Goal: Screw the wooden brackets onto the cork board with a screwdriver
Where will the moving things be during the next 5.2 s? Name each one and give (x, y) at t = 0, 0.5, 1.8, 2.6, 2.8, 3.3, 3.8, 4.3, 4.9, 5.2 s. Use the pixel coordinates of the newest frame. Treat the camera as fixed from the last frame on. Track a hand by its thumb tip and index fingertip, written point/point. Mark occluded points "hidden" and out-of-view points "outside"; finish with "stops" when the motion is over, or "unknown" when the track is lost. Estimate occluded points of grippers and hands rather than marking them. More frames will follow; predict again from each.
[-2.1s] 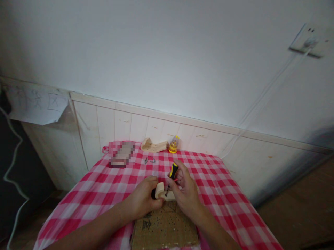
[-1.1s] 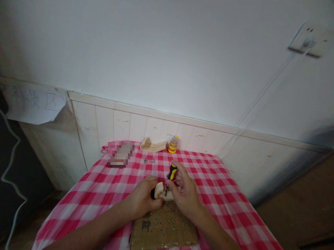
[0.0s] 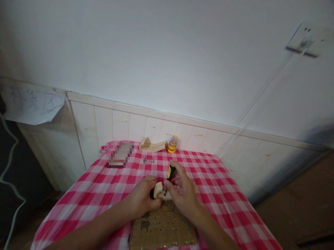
right hand: (168, 180)/(169, 162) (169, 179)/(170, 161) (169, 178)/(170, 161) (170, 179)/(170, 161) (170, 180)/(170, 162) (170, 180)/(171, 161) (169, 180)/(170, 162) (173, 180)/(175, 163) stops

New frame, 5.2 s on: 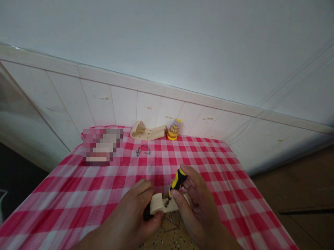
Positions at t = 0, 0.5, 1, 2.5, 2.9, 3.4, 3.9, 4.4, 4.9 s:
yellow and black screwdriver: (177, 182) (178, 185) (176, 185) (177, 187) (176, 188) (175, 187) (175, 188) (177, 191) (176, 189)
curved wooden bracket: (169, 206) (169, 205) (169, 204) (166, 217) (166, 217) (166, 206) stops
left hand: (157, 208)/(156, 210) (157, 207)/(155, 208) (157, 207)/(155, 208) (169, 187)/(160, 183) (164, 241)/(166, 197) (161, 227)/(163, 200) (160, 233)/(161, 203) (158, 242)/(165, 203) (158, 240)/(160, 205)
right hand: (176, 192)/(180, 169) (180, 190)/(183, 169) (175, 190)/(178, 167) (175, 192)/(178, 168) (174, 192)/(176, 168) (170, 191)/(173, 170) (175, 193)/(178, 170) (176, 195)/(178, 175) (174, 193)/(178, 172)

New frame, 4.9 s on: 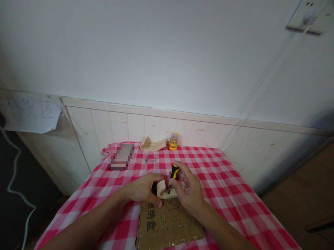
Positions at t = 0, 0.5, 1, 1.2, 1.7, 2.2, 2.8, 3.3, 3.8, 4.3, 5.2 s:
yellow and black screwdriver: (173, 174) (173, 174) (172, 175) (172, 176) (173, 175) (173, 174) (174, 175) (173, 175) (172, 176) (178, 169) (210, 152)
curved wooden bracket: (169, 193) (169, 194) (169, 194) (169, 194) (169, 194) (169, 194) (169, 194) (169, 194) (169, 194) (171, 192) (179, 193)
brown cork board: (168, 220) (168, 220) (168, 220) (168, 220) (168, 220) (168, 220) (168, 220) (168, 220) (168, 220) (168, 220) (160, 210)
left hand: (163, 211)/(165, 193) (162, 211)/(165, 193) (163, 211)/(164, 194) (163, 211)/(164, 194) (163, 210)/(166, 193) (162, 210)/(164, 193) (162, 209)/(165, 193) (163, 210)/(165, 194) (162, 210)/(165, 193) (163, 209)/(167, 188) (156, 186)/(161, 183)
right hand: (172, 178)/(173, 161) (172, 179)/(172, 162) (172, 180)/(171, 163) (172, 180)/(170, 164) (174, 180)/(172, 162) (174, 179)/(173, 162) (171, 179)/(172, 163) (174, 181)/(172, 164) (173, 181)/(172, 164) (178, 174)/(182, 156) (209, 151)/(214, 140)

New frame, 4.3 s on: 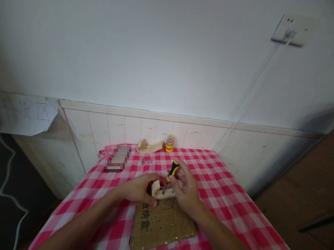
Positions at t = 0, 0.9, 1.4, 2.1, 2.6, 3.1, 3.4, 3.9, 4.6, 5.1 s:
yellow and black screwdriver: (172, 170) (202, 154) (183, 172) (187, 167) (180, 169) (177, 173) (177, 172) stops
curved wooden bracket: (165, 193) (173, 194) (167, 196) (172, 196) (171, 199) stops
brown cork board: (162, 220) (154, 210) (153, 194) (157, 195) stops
left hand: (157, 209)/(162, 189) (151, 186)/(155, 184) (172, 176)/(176, 177) (170, 177)/(173, 178) (168, 181)/(173, 184) stops
right hand: (172, 175)/(176, 158) (201, 153)/(207, 142) (182, 169)/(184, 159) (187, 170)/(192, 157) (179, 174)/(183, 159) (179, 178)/(180, 163) (178, 177)/(179, 162) (177, 175)/(180, 161) (179, 179)/(181, 164) (179, 178)/(183, 163)

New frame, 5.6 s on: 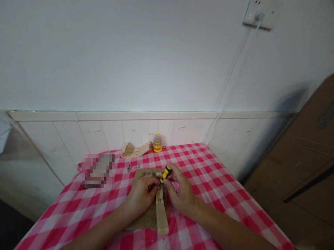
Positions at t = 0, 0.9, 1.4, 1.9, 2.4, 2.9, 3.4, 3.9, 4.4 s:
yellow and black screwdriver: (165, 174) (165, 173) (165, 175) (164, 174) (165, 174) (170, 179) (170, 180) (168, 183) (165, 186)
curved wooden bracket: (160, 204) (160, 204) (160, 205) (160, 202) (161, 204) (161, 205) (159, 210) stops
left hand: (156, 186)/(161, 190) (157, 186)/(161, 188) (156, 186)/(161, 188) (156, 187)/(160, 188) (156, 189)/(160, 188) (156, 187)/(160, 187) (158, 199)/(160, 199) (158, 204)/(161, 207) (159, 202)/(160, 208)
right hand: (167, 180)/(168, 164) (166, 179)/(166, 163) (167, 180)/(167, 163) (165, 179)/(164, 164) (165, 180)/(166, 164) (169, 187)/(173, 165) (170, 188)/(173, 166) (169, 191)/(172, 170) (166, 194)/(168, 173)

